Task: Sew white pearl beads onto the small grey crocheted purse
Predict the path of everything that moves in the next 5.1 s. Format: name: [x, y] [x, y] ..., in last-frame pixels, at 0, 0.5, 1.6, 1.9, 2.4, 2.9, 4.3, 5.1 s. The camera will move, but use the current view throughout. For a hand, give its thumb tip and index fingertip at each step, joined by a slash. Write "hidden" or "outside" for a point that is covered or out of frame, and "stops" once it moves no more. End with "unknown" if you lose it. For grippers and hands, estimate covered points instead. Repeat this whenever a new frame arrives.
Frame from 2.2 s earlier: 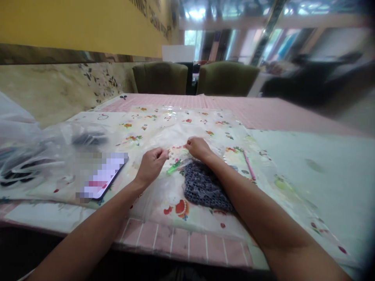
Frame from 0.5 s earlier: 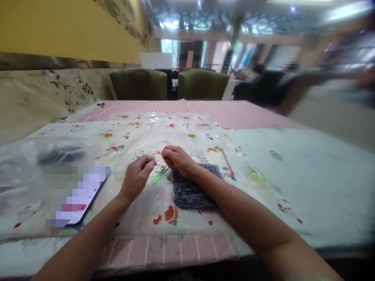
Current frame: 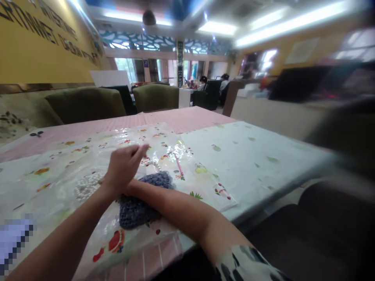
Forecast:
thin clear beading thread: [146, 148] [122, 154] [106, 173] [107, 174] [104, 173] [104, 173] [107, 172] [104, 176]
left hand: [145, 145]/[143, 158] [120, 156]/[123, 156] [106, 174]/[106, 174] [107, 176]/[108, 175] [104, 174]/[106, 174] [104, 174]/[106, 176] [107, 174]/[108, 174] [105, 177]/[102, 182]

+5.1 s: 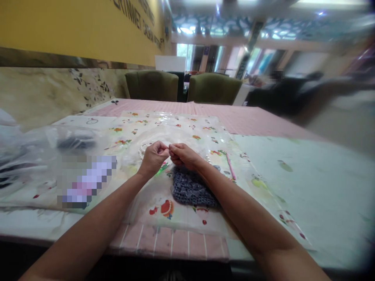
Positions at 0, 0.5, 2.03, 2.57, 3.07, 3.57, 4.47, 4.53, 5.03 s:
thin clear beading thread: [169, 148] [168, 147] [155, 149] [155, 148] stops
left hand: [169, 150]/[166, 153] [169, 149]/[166, 149] [155, 146]/[153, 149] [154, 146]/[154, 148] unknown
right hand: [167, 144]/[175, 154] [169, 145]/[174, 155] [173, 148]/[174, 148] [165, 155]/[164, 155] [163, 158]/[162, 156] [168, 151]/[166, 151] [166, 156]/[162, 157] [166, 154]/[162, 155] [175, 150]/[173, 151]

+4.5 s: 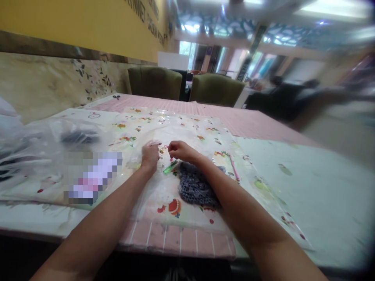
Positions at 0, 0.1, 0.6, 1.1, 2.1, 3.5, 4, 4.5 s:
thin clear beading thread: [161, 144] [161, 144] [161, 145] [165, 145] [174, 146] [175, 145] [174, 146] [162, 143]
right hand: [173, 155]/[169, 156] [173, 153]/[169, 153] [180, 149]/[178, 150] [165, 160]/[162, 161] [174, 144]/[179, 146] [172, 141]/[177, 148] [173, 141]/[176, 148] [183, 144]/[182, 145]

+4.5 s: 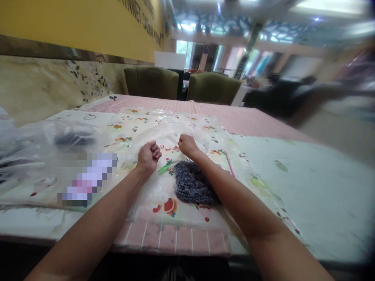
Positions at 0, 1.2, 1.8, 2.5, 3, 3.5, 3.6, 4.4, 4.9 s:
thin clear beading thread: [157, 143] [150, 147] [161, 144] [169, 146] [169, 145] [152, 143] [150, 144] [148, 146] [163, 144]
left hand: [159, 142]/[151, 147] [146, 141]/[140, 141] [161, 144]/[157, 147] [173, 146]/[168, 151] [173, 150]/[169, 150] [153, 139]/[145, 145] [152, 137]/[144, 144] [150, 138]/[142, 139] [166, 142]/[161, 147]
right hand: [180, 144]/[178, 145] [159, 156]/[156, 157] [167, 143]/[168, 144] stops

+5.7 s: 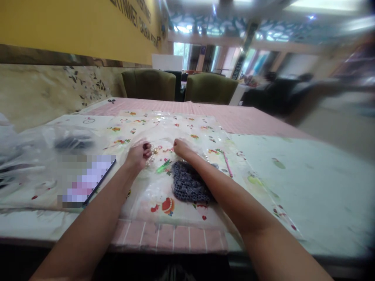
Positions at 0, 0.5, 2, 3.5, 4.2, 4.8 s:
thin clear beading thread: [148, 144] [145, 147] [171, 147] stops
left hand: [152, 141]/[147, 145] [147, 140]/[141, 142] [172, 148]/[171, 148] [172, 148]/[171, 148] [171, 149]/[168, 152] [172, 148]/[169, 152]
right hand: [174, 150]/[171, 149] [155, 159]/[152, 159] [169, 144]/[174, 148] [170, 141]/[174, 151] stops

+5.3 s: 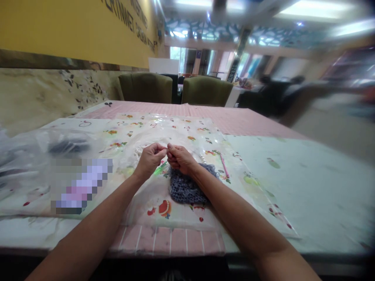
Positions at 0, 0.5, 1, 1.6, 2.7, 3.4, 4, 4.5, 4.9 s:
thin clear beading thread: [167, 148] [166, 149] [168, 148] [168, 148] [167, 151] [163, 145] [162, 153] [167, 155] [178, 151]
left hand: [168, 150]/[165, 154] [167, 151]/[163, 153] [170, 150]/[167, 152] [169, 150]/[166, 152] [170, 152]/[164, 154] [158, 147]/[157, 149] [157, 151]/[154, 150] unknown
right hand: [166, 142]/[172, 155] [165, 143]/[171, 157] [166, 142]/[173, 156] [166, 145]/[173, 155] [166, 148]/[176, 158] [168, 144]/[173, 154] [162, 154]/[163, 153] [170, 160]/[168, 158] [189, 150]/[188, 152]

